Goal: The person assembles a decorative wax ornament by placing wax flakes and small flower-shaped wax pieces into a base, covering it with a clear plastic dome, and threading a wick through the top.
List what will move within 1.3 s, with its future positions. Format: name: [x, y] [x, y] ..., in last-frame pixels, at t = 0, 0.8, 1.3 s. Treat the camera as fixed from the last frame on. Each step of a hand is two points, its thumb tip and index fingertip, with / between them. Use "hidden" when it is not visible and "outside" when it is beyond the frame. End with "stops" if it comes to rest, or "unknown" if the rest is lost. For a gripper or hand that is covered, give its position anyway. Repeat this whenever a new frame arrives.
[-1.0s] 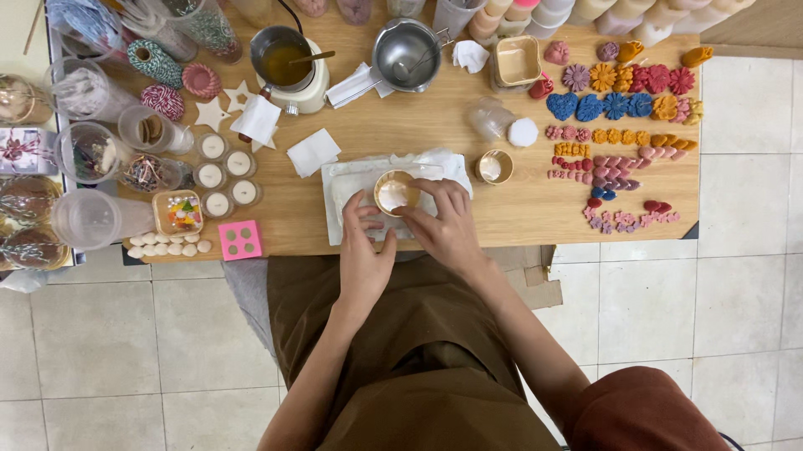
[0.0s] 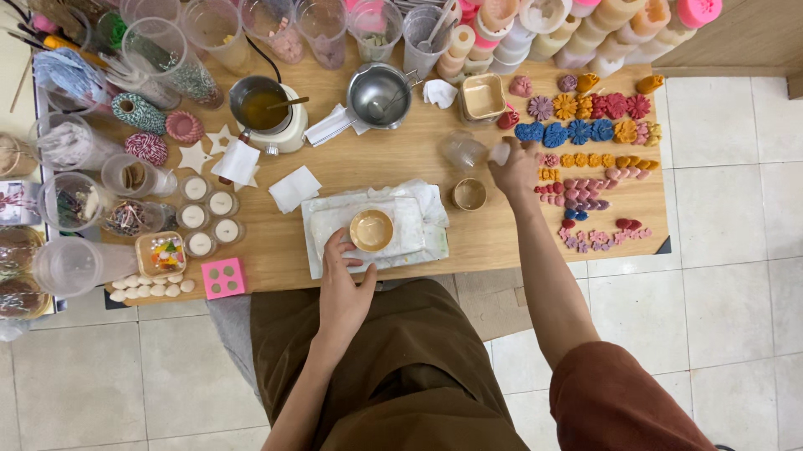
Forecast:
round white wax disc: [501, 153] [369, 238] [363, 235]
left hand: [374, 266]/[342, 228] [387, 256]/[353, 212] [375, 255]/[350, 210]
right hand: [490, 161]/[507, 133] [379, 260]/[381, 237] [368, 267]/[369, 235]

